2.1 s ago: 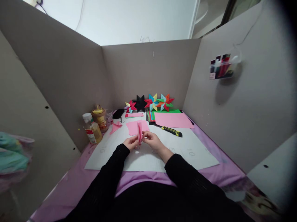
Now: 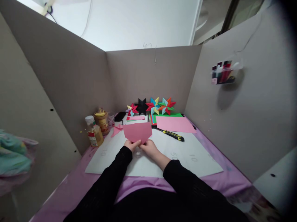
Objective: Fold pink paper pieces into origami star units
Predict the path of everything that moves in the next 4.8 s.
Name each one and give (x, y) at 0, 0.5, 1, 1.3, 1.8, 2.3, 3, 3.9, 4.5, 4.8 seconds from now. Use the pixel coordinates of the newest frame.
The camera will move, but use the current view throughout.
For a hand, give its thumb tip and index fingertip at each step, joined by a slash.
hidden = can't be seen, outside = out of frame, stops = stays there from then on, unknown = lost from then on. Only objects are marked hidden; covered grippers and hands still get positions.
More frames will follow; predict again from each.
pink creased origami paper: (138, 132) (135, 133) (141, 146) (143, 146) (141, 147) (140, 147) stops
left hand: (140, 140)/(139, 140) (137, 139)/(134, 140) (136, 152)/(134, 143) (143, 161)/(146, 158) (146, 163)/(147, 160) (144, 157)/(145, 159) (143, 155)/(145, 151) (143, 155)/(145, 155) stops
right hand: (139, 144)/(140, 147) (146, 140)/(146, 133) (148, 149)/(145, 150) (153, 147)/(148, 149) (153, 150)/(149, 148) (146, 143)/(146, 145) (142, 143)/(143, 144) (141, 142)/(142, 143) stops

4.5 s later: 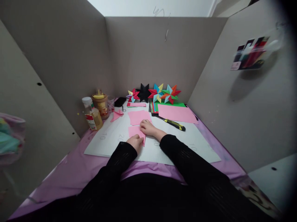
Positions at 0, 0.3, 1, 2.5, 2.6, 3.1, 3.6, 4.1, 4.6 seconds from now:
right hand: (141, 128)/(141, 130) (140, 128)/(140, 129) (141, 128)/(140, 129) (141, 128)/(141, 129) (141, 128)/(141, 129) (141, 128)/(141, 129) (147, 132)/(143, 132) (150, 143)/(142, 143) (150, 144)/(143, 144)

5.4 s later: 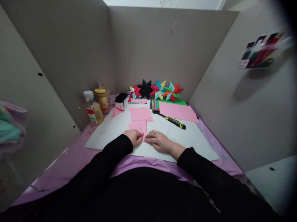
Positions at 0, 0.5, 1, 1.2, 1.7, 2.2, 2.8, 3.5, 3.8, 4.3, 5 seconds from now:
right hand: (151, 142)/(144, 142) (150, 143)/(144, 143) (151, 143)/(145, 143) (150, 143)/(143, 143) (149, 144)/(144, 145) (144, 126)/(142, 124) (141, 125)/(141, 126) (142, 125)/(141, 126) (142, 125)/(141, 126) (149, 133)/(144, 134) (151, 142)/(144, 142)

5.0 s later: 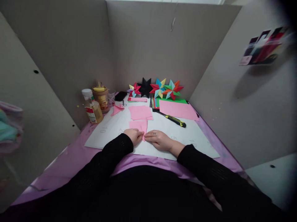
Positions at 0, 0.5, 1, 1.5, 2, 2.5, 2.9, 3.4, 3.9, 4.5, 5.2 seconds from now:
left hand: (143, 136)/(144, 134) (143, 136)/(145, 133) (143, 136)/(145, 132) (141, 129)/(140, 124) (146, 127)/(145, 119) (145, 127)/(145, 120) stops

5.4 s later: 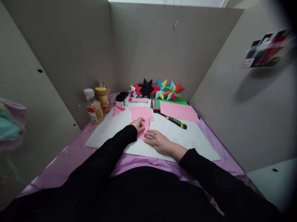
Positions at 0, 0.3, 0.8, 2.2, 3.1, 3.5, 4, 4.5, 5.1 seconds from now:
left hand: (144, 128)/(145, 122) (143, 127)/(144, 120) (138, 124)/(141, 120) (141, 142)/(146, 140) (140, 145)/(146, 139) (141, 146)/(146, 138) (139, 146)/(146, 138) (140, 150)/(145, 145) (140, 137)/(145, 134)
right hand: (150, 143)/(144, 142) (150, 143)/(144, 142) (150, 143)/(144, 142) (144, 123)/(143, 123) (144, 122)/(143, 122) (148, 139)/(141, 135) (153, 124)/(150, 118) (151, 135)/(143, 131) (152, 147)/(144, 139)

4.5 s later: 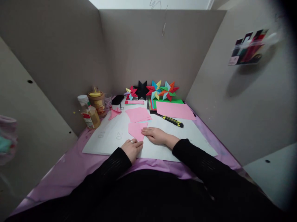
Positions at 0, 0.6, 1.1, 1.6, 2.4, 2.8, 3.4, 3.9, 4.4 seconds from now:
left hand: (138, 153)/(144, 148) (138, 141)/(143, 136) (138, 141)/(143, 139) (137, 141)/(143, 140) (137, 142)/(143, 135) stops
right hand: (148, 137)/(141, 134) (150, 149)/(142, 142) (144, 129)/(141, 128) (141, 127)/(140, 127) (140, 126)/(140, 127) (140, 126)/(140, 127) (147, 133)/(142, 133) (151, 127)/(146, 125) (149, 134)/(144, 133)

